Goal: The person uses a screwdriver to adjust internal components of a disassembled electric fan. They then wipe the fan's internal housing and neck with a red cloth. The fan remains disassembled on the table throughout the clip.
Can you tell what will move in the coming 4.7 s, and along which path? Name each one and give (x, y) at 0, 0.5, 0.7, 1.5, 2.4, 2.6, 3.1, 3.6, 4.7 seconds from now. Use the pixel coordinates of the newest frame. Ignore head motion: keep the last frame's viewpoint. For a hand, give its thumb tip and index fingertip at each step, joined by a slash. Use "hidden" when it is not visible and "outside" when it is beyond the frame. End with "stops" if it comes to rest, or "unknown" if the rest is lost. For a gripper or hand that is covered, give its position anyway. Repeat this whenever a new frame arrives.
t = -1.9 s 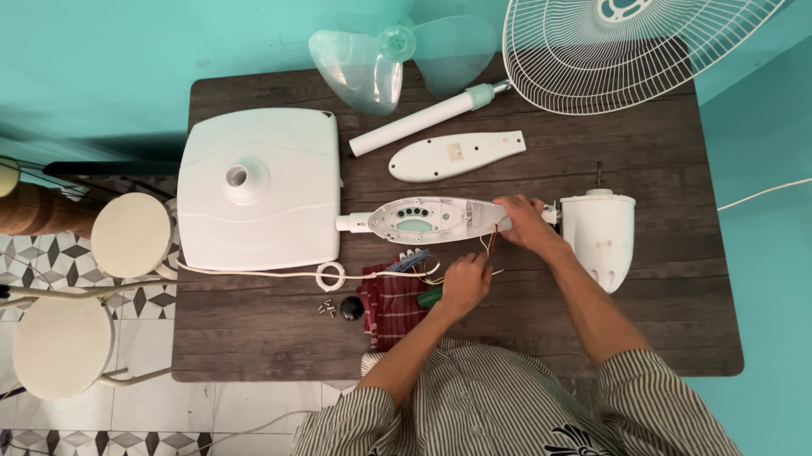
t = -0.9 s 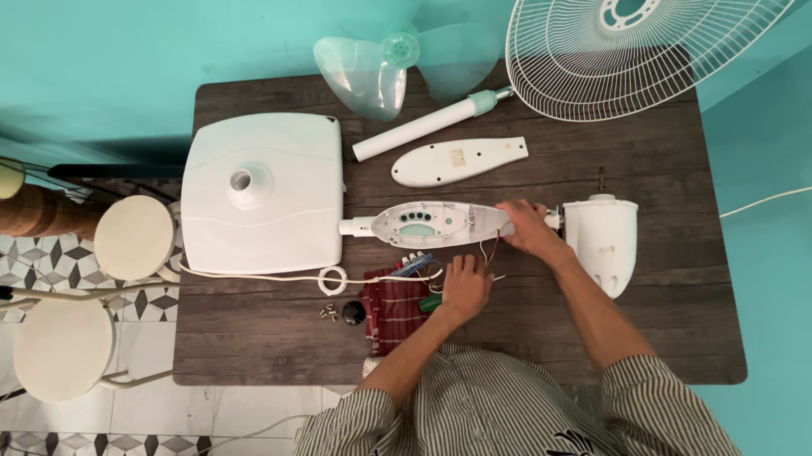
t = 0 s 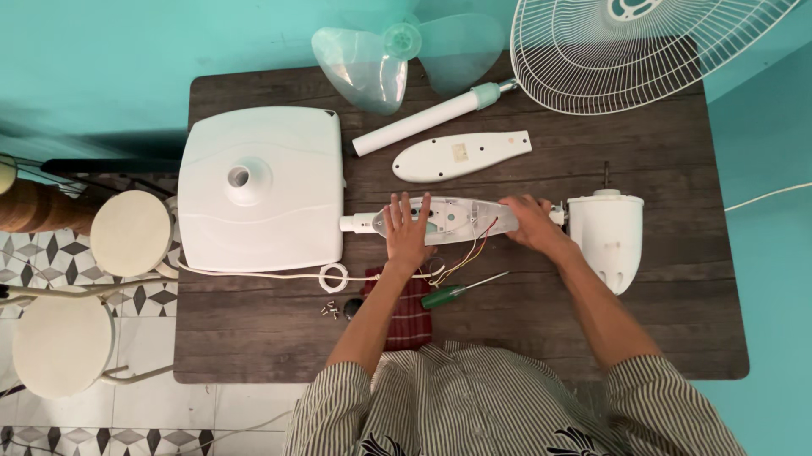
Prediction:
left hand: (434, 251)/(427, 194) (427, 249)/(428, 196) (428, 249)/(430, 198) (425, 252)/(426, 195) (483, 242)/(464, 230) (475, 238)/(467, 230) (480, 238)/(470, 232) (499, 249)/(494, 248) (483, 258)/(476, 254)
right hand: (510, 234)/(502, 205) (511, 234)/(503, 206) (512, 235)/(503, 205) (525, 231)/(527, 195) (523, 232)/(524, 200) stops

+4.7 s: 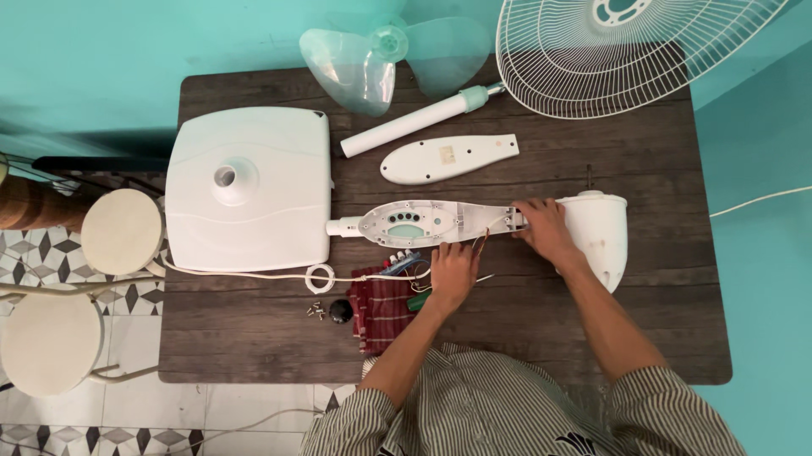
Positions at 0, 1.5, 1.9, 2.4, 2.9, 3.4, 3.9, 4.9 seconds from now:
red checked cloth: (382, 309) (382, 309) (382, 309) (382, 309) (382, 316) (383, 318) (375, 329) (416, 319)
left hand: (476, 259)/(468, 255) (435, 259)/(423, 247) (411, 277)/(398, 266) (395, 310)/(372, 293) (414, 327)/(381, 299) (406, 325)/(377, 298) (400, 323)/(375, 296) (424, 315)/(395, 277)
right hand: (516, 234)/(515, 204) (525, 238)/(523, 198) (490, 254)/(492, 226) (445, 307)/(437, 290) (454, 304)/(446, 288) (456, 304)/(450, 287) (456, 307)/(450, 290) (453, 297)/(461, 268)

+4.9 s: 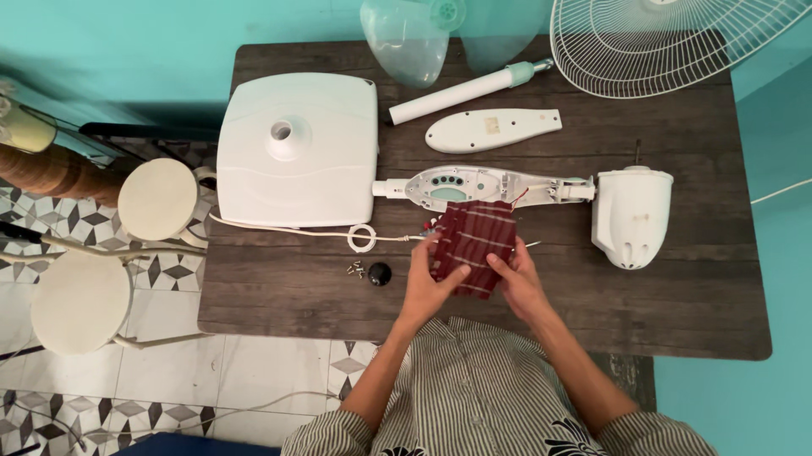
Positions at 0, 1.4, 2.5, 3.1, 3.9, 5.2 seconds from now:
red checked cloth: (475, 247) (476, 248) (489, 238) (512, 235) (582, 170) (566, 166)
left hand: (465, 269)/(437, 232) (463, 273)/(458, 247) (476, 262)/(462, 237) (490, 238)/(481, 235) (465, 223)/(488, 174) (468, 234)/(481, 178)
right hand: (490, 256)/(497, 232) (483, 274)/(492, 242) (477, 291)/(479, 244) (506, 275)/(513, 234) (565, 217)/(576, 178) (543, 211)/(551, 176)

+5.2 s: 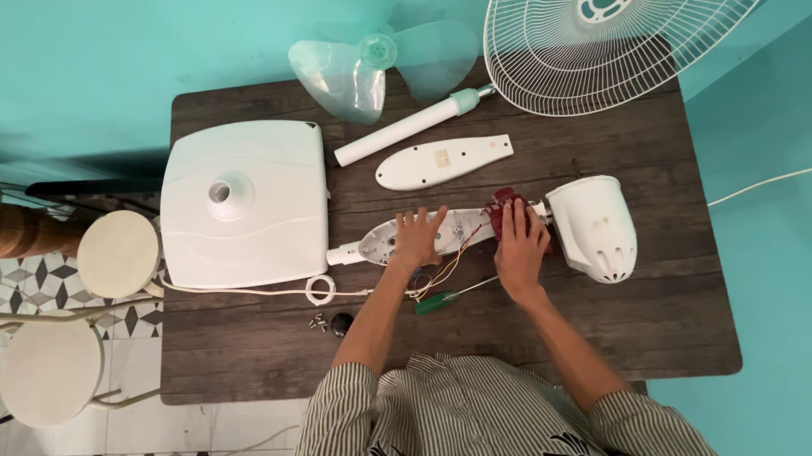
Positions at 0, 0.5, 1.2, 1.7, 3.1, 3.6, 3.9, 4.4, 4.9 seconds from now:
red checked cloth: (510, 215) (515, 208) (486, 229) (509, 215) (499, 212) (494, 212) (477, 222) (509, 216) (487, 230)
right hand: (505, 239)/(509, 204) (516, 231)/(518, 198) (495, 250)/(491, 215) (505, 243)/(509, 206) (496, 235)/(497, 201) (492, 234)/(491, 200) (479, 250)/(477, 213) (508, 244)/(512, 206) (491, 259)/(489, 224)

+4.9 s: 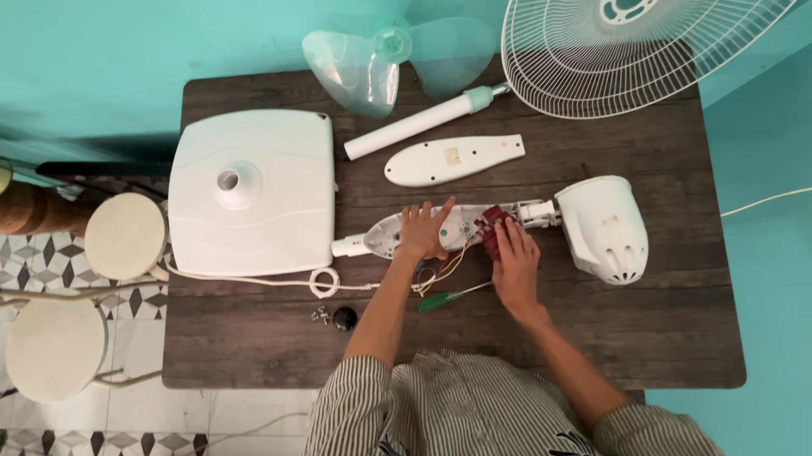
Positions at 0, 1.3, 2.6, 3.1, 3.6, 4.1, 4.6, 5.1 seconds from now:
red checked cloth: (497, 231) (502, 305) stops
left hand: (443, 259)/(451, 197) (439, 259)/(449, 198) (436, 260)/(447, 204) (434, 262)/(447, 205) (433, 261)/(447, 205) (434, 260)/(443, 203) (436, 260)/(441, 201) (450, 243)/(438, 199)
right hand: (499, 260)/(500, 225) (525, 242)/(533, 210) (527, 231)/(521, 200) (527, 231)/(519, 205) (536, 225)/(534, 194) (557, 230)/(561, 198) (612, 236)/(656, 211) (597, 256)/(645, 233)

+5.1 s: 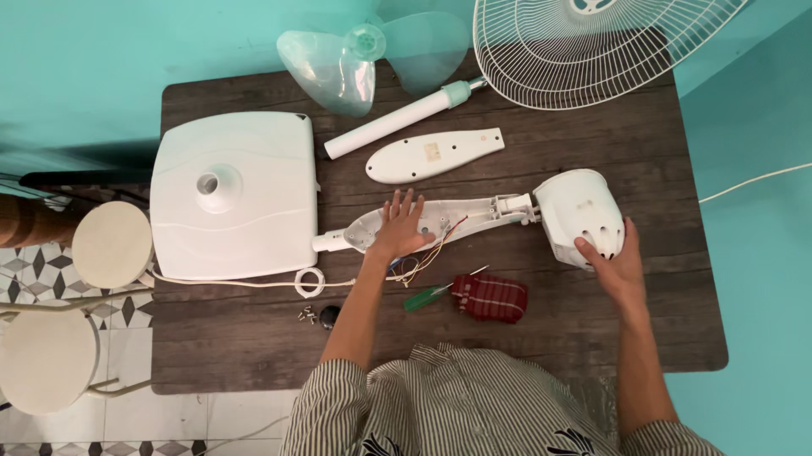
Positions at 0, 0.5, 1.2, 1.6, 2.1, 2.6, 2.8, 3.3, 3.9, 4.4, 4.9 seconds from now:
left hand: (436, 236)/(422, 193) (472, 257)/(465, 192) (462, 243)/(465, 196) (464, 245)/(468, 197) (464, 251)/(474, 205) (460, 254)/(469, 214) (461, 253)/(469, 215) (460, 242)/(464, 212) (462, 243)/(460, 215) (462, 241)/(451, 200) (443, 241)/(454, 201)
right hand: (578, 242)/(625, 218) (577, 283)/(625, 219) (603, 253)/(610, 200) (609, 263)/(612, 197) (598, 258)/(611, 185) (587, 227)/(598, 174) (584, 218)/(595, 170) (574, 184)/(592, 148) (562, 177)/(583, 146) (562, 176)/(587, 144) (563, 179)/(598, 149)

